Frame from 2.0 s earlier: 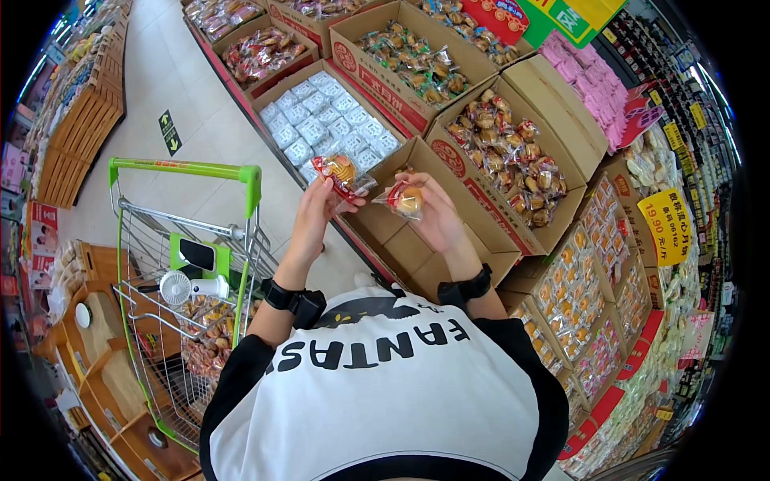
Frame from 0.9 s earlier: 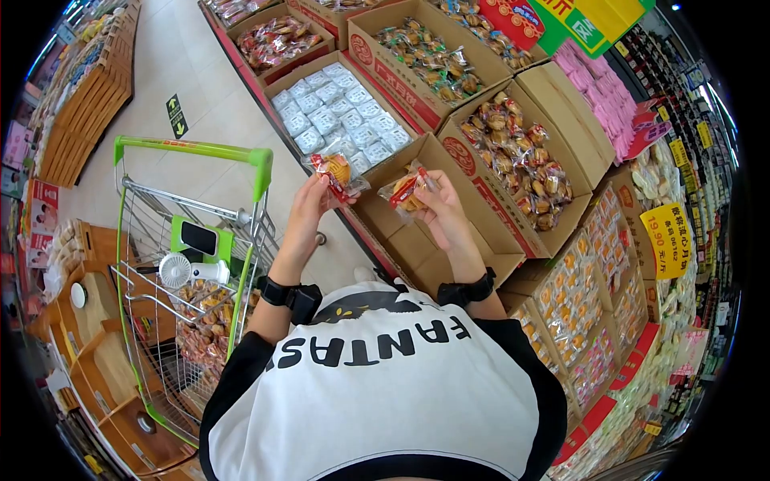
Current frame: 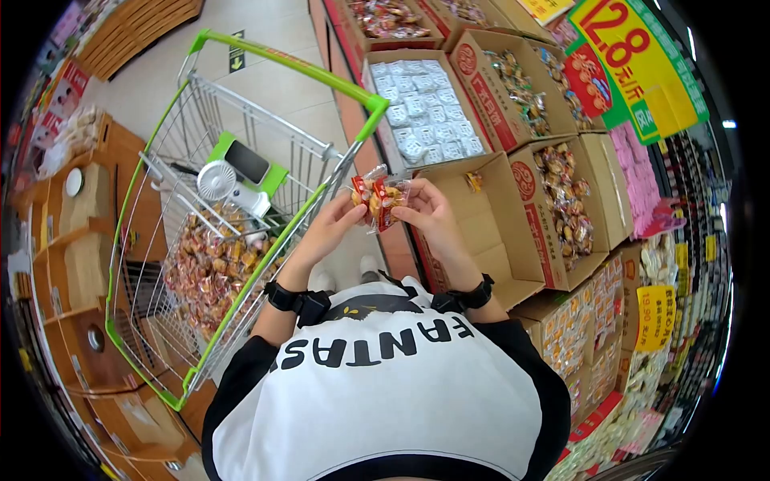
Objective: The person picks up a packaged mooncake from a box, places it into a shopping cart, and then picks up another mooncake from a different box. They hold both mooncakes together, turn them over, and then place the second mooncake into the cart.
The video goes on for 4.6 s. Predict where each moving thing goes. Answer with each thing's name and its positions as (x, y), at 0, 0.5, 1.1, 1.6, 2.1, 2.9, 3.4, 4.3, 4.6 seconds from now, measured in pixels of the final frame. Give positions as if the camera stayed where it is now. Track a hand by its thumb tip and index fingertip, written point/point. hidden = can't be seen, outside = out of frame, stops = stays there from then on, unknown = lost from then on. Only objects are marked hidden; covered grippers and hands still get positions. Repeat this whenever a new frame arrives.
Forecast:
mooncake in red and clear wrapper: (362, 197) (294, 231) (229, 283) (196, 308) (198, 311) hidden hidden hidden hidden
mooncake in red and clear wrapper: (386, 202) (311, 231) (240, 281) (203, 307) (202, 307) hidden hidden hidden hidden
left hand: (361, 204)/(370, 197) (293, 239)/(300, 221) (252, 299)/(236, 270) (208, 317)/(206, 305) (200, 318)/(205, 308) (185, 313)/(188, 304) (226, 286)/(231, 281) (340, 235)/(346, 236) (385, 224)/(392, 226)
right hand: (395, 208)/(401, 187) (318, 240)/(320, 212) (244, 287)/(238, 261) (206, 311)/(194, 290) (201, 306)/(202, 293) (209, 296)/(204, 288) (259, 281)/(259, 279) (378, 255)/(384, 253) (455, 256)/(456, 252)

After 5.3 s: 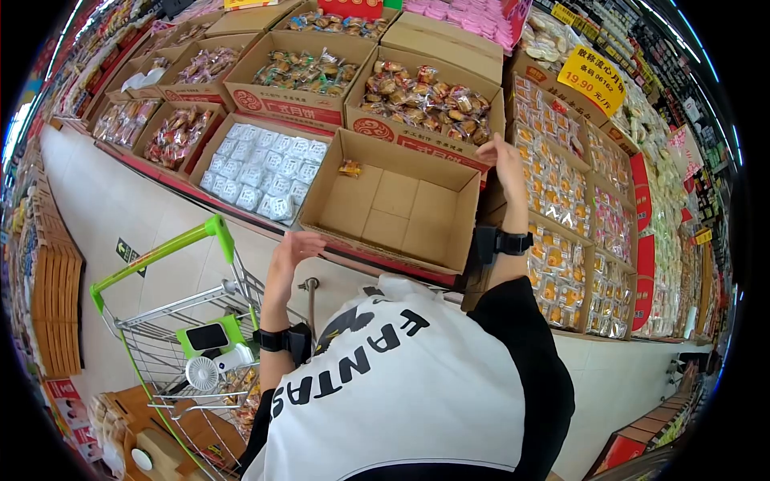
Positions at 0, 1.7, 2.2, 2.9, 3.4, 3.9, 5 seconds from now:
right hand: (497, 130)/(480, 148) (460, 114)/(464, 118) (452, 102)/(457, 81) (457, 99)/(453, 86) (452, 98)/(455, 89) (450, 91)/(455, 85) (418, 68)/(418, 50)

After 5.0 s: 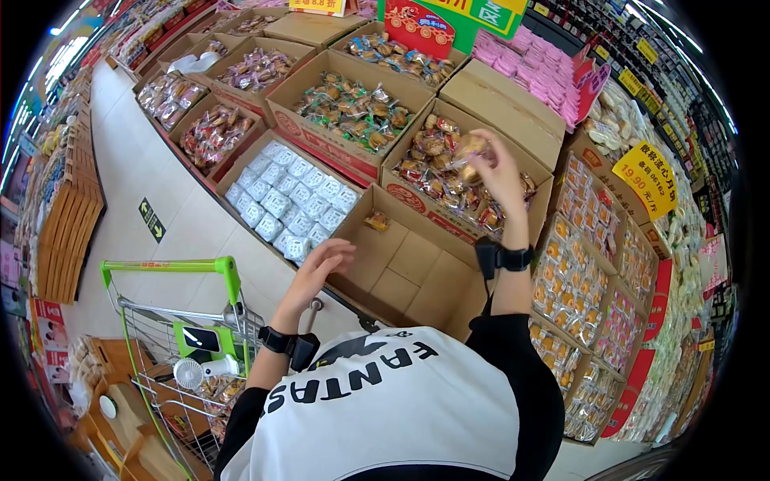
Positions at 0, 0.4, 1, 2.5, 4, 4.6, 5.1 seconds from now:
mooncake in red and clear wrapper: (473, 147) (338, 254) (306, 288) (246, 404) (208, 450) (196, 456) (202, 463)
mooncake in red and clear wrapper: (469, 171) (355, 263) (348, 286) (277, 382) (221, 450) (215, 444) (226, 440)
left hand: (339, 253)/(350, 244) (341, 262)/(335, 227) (280, 284)/(306, 246) (222, 397)/(232, 383) (202, 460)/(185, 432) (197, 472)/(167, 431) outside/(174, 436)
right hand: (468, 156)/(474, 133) (344, 264)/(336, 238) (336, 290)/(334, 254) (274, 372)/(265, 363) (223, 463)/(193, 416) (224, 462)/(187, 408) (241, 457)/(198, 409)

